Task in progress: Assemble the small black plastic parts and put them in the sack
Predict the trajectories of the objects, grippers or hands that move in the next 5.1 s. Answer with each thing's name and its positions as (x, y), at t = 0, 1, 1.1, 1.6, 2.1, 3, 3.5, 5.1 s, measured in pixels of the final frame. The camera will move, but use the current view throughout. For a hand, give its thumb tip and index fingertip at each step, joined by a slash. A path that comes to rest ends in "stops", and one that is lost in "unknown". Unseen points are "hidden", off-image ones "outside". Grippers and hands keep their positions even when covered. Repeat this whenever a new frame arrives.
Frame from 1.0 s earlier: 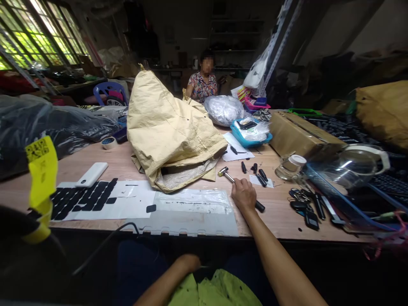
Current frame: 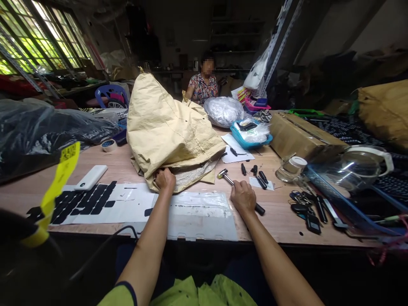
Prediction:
small mallet with black handle: (237, 188) (237, 188) (237, 187) (237, 187) (242, 185) (223, 210) (239, 188) (238, 188)
left hand: (168, 174)/(168, 172) (204, 203)/(206, 193) (203, 202)/(204, 196) (201, 201)/(202, 201) (206, 202)/(206, 197) (207, 202)/(206, 199) (202, 195)/(204, 194) (206, 270)/(205, 269)
right hand: (234, 187)/(232, 184) (234, 186)/(233, 184) (234, 186)/(233, 183) (234, 186)/(233, 183) (239, 185)/(236, 184) (223, 215)/(216, 202) (236, 186)/(233, 182) (236, 186)/(234, 183)

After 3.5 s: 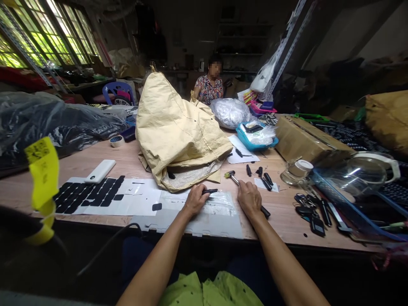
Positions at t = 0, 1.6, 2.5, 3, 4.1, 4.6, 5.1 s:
left hand: (207, 194)/(208, 193) (208, 268)/(207, 266) (177, 176)/(180, 170) (209, 201)/(211, 191) (209, 199)/(209, 198) stops

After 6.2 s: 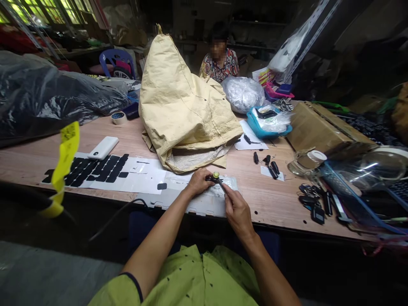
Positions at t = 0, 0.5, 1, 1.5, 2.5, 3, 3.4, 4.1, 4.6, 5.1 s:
small mallet with black handle: (226, 193) (237, 184) (245, 176) stops
small black plastic part: (214, 180) (214, 180) (211, 175) (224, 209) hidden hidden hidden hidden hidden hidden
left hand: (213, 184)/(214, 179) (212, 183)/(213, 180) (208, 178)/(211, 176) (221, 208)/(224, 213) unknown
right hand: (226, 196)/(220, 183) (237, 185)/(232, 176) (242, 173)/(240, 168) stops

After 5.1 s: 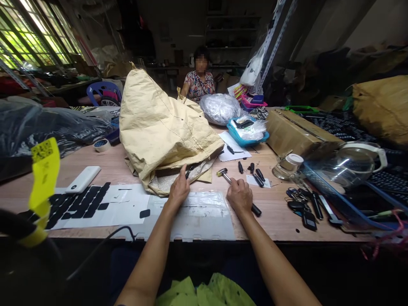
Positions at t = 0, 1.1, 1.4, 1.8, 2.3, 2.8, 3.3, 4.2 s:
small mallet with black handle: (235, 189) (235, 187) (235, 187) (234, 187) (213, 211) (225, 202) (239, 184) (238, 183)
small black plastic part: (187, 174) (201, 198) (201, 197) (202, 197) (203, 198) (202, 198) (200, 192) (198, 192)
left hand: (187, 179)/(187, 167) (200, 202)/(200, 196) (200, 200)/(200, 197) (202, 201)/(201, 197) (202, 201)/(202, 199) (200, 201)/(201, 199) (197, 195)/(201, 193) (196, 191)/(198, 198)
right hand: (232, 186)/(230, 181) (233, 185)/(231, 180) (232, 185)/(231, 180) (232, 190)/(228, 183) (215, 213)/(207, 202) (226, 203)/(219, 193) (236, 181)/(233, 176) (235, 179)/(234, 176)

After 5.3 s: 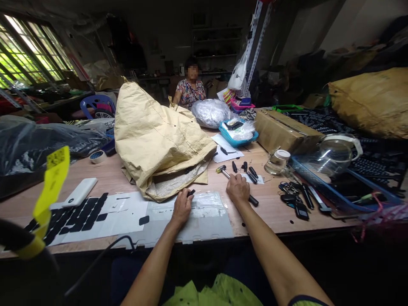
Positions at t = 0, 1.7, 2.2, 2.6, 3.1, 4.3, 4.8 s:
small black plastic part: hidden hidden (190, 169) (194, 179) (204, 200) stops
left hand: (190, 197)/(192, 196) (205, 274)/(202, 275) (190, 171)/(191, 169) (194, 182)/(194, 176) (202, 203)/(204, 197) (207, 198)/(204, 193) (201, 204)/(203, 201)

